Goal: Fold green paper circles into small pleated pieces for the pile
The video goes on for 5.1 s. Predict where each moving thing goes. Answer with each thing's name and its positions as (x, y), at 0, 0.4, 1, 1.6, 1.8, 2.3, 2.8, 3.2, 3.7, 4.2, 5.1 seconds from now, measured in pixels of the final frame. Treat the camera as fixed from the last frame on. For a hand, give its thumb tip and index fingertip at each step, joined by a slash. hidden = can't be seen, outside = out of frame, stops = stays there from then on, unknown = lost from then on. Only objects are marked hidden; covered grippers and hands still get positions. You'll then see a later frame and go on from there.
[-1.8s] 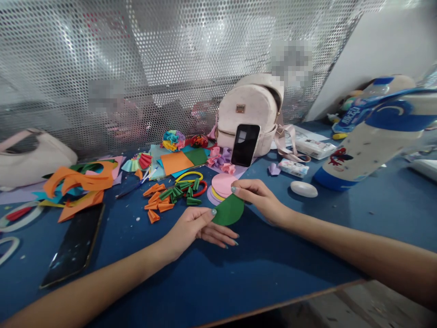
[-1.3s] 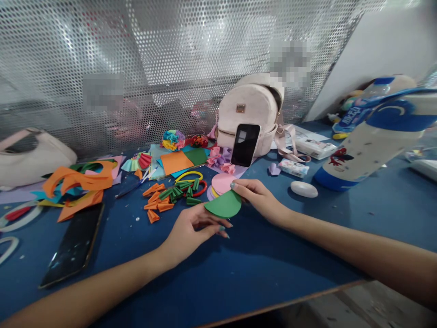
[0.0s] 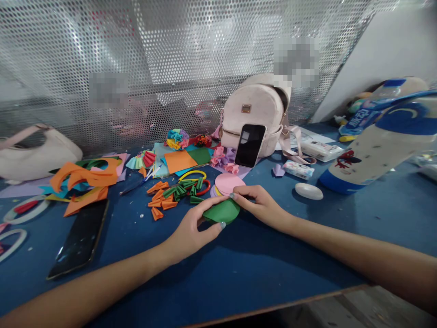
green paper circle: (223, 212) (217, 210) (214, 206) (214, 202) (216, 203) (215, 200) (214, 199) (217, 202) (215, 206) (220, 206) (216, 204)
left hand: (226, 224)/(230, 198) (215, 199)/(217, 220) (211, 197)/(219, 206) (212, 199)/(221, 196) (215, 201)/(224, 201) (225, 218)/(227, 205) (224, 213)/(227, 204) (226, 213)/(226, 202) (231, 220)/(222, 216) (233, 218)/(224, 218) (219, 200)/(226, 203)
right hand: (229, 194)/(246, 206) (230, 205)/(241, 211) (226, 215)/(225, 216) (227, 205)/(231, 206) (226, 205)/(230, 205) (228, 204)/(231, 205) (227, 204)/(229, 204) (223, 206)/(232, 211) (227, 201)/(244, 211) (225, 205)/(229, 215) (229, 201)/(227, 195)

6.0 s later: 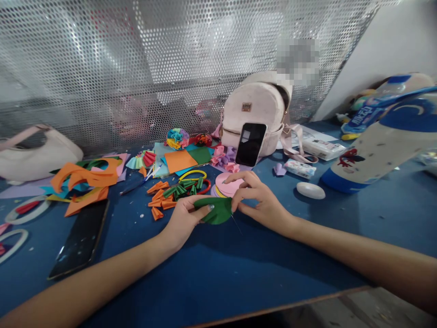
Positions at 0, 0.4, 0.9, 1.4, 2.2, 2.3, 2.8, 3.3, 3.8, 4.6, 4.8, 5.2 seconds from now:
green paper circle: (217, 210) (217, 212) (214, 215) (217, 209) (218, 215) (218, 214) (219, 216) (213, 209) (214, 213) (216, 217) stops
left hand: (217, 206)/(218, 200) (216, 217)/(219, 209) (211, 213)/(222, 204) (225, 213)/(229, 201) (228, 217)/(232, 210) (228, 219)/(233, 210) (226, 212)/(230, 209) (218, 202)/(219, 194) (219, 203)/(224, 196) (222, 219)/(231, 210) (223, 220)/(232, 215) (225, 220)/(234, 219)
right hand: (236, 200)/(233, 212) (236, 194)/(235, 196) (226, 203)/(233, 210) (227, 201)/(230, 202) (231, 201)/(227, 188) (230, 202)/(227, 196) (233, 201)/(228, 196) (227, 204)/(232, 201) (225, 201)/(227, 204) (228, 202)/(235, 207) (229, 201)/(234, 206) (225, 206)/(228, 207)

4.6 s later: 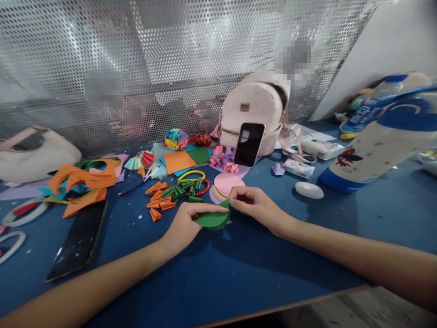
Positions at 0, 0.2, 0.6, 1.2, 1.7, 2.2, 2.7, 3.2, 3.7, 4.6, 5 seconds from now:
green paper circle: (214, 218) (213, 218) (213, 220) (218, 219) (218, 219) (219, 219) (222, 223) (219, 227) (223, 202) (219, 204) (216, 205)
left hand: (219, 220)/(229, 211) (220, 221)/(229, 216) (222, 221)/(232, 220) (229, 217)/(231, 217) (228, 219)/(231, 215) (228, 221)/(231, 217) (227, 226)/(235, 227) (231, 217)/(232, 226) (215, 199)/(216, 208) (213, 198)/(212, 205) (219, 211)/(216, 208)
right hand: (226, 203)/(233, 207) (227, 201)/(232, 207) (223, 207)/(225, 207) (224, 206)/(224, 205) (224, 205)/(223, 205) (222, 209)/(224, 207) (222, 208)/(232, 217) (226, 204)/(236, 214) (234, 186)/(241, 196) (223, 210)/(217, 198) (227, 205)/(219, 203)

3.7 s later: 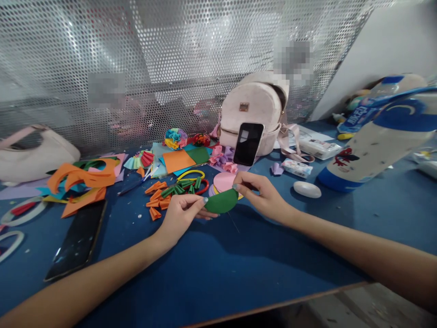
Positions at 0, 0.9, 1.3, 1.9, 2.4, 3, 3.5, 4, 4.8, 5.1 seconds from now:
green paper circle: (222, 201) (218, 204) (215, 204) (217, 201) (213, 207) (215, 211) (213, 210) (213, 209) (229, 232) (230, 237)
left hand: (214, 198)/(215, 207) (212, 197)/(212, 205) (218, 210)/(215, 208) (212, 198)/(209, 204) (211, 197)/(213, 202) (207, 198)/(210, 203) (207, 197)/(212, 200) (215, 204)/(217, 198) (221, 220)/(221, 201) (225, 225)/(226, 205)
right hand: (233, 185)/(239, 195) (222, 209)/(216, 197) (226, 204)/(218, 202) (226, 198)/(220, 206) (229, 208)/(205, 189) (232, 214)/(201, 198) (225, 216)/(201, 196) (218, 227)/(202, 195) (220, 216)/(238, 222) (221, 216)/(236, 226)

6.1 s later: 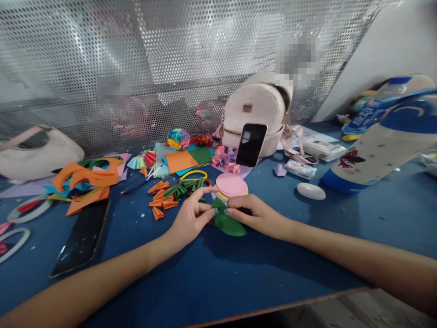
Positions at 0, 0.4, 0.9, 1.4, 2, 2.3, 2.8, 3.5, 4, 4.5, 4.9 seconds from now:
green paper circle: (228, 220) (221, 208) (220, 203) (219, 201) (217, 194) (221, 199) (222, 206) (223, 209) (225, 203) (225, 203) (229, 205)
left hand: (224, 209)/(219, 191) (217, 201)/(212, 189) (210, 197)/(210, 185) (216, 202)/(211, 204) (211, 195)/(208, 204) (216, 199)/(211, 210) (224, 207)/(213, 214) (224, 215)/(220, 219) (222, 213)/(232, 214) (220, 210)/(227, 220) (225, 211)/(232, 219)
right hand: (224, 210)/(240, 221) (225, 206)/(242, 217) (230, 196)/(246, 209) (230, 196)/(243, 214) (228, 204)/(232, 195) (226, 213)/(229, 204) (225, 213)/(227, 214) (226, 212)/(225, 212) (226, 209)/(227, 208) (226, 210)/(227, 209) (228, 207)/(226, 198)

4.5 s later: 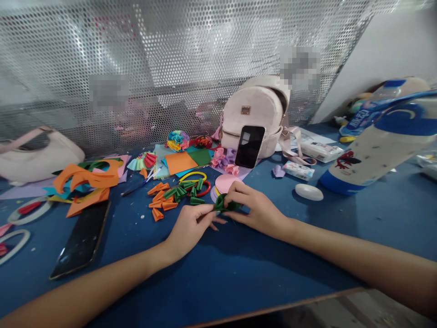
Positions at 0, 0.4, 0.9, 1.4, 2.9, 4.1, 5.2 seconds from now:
left hand: (219, 210)/(225, 220) (223, 212)/(230, 220) (226, 213)/(232, 223) (229, 218)/(226, 221) (229, 219)/(228, 214) (224, 206)/(231, 215) (225, 217)/(231, 227)
right hand: (224, 211)/(226, 210) (226, 208)/(224, 199) (224, 205)/(236, 214) (224, 205)/(232, 214) (228, 200)/(238, 208) (230, 200)/(234, 206) (225, 202)/(231, 210)

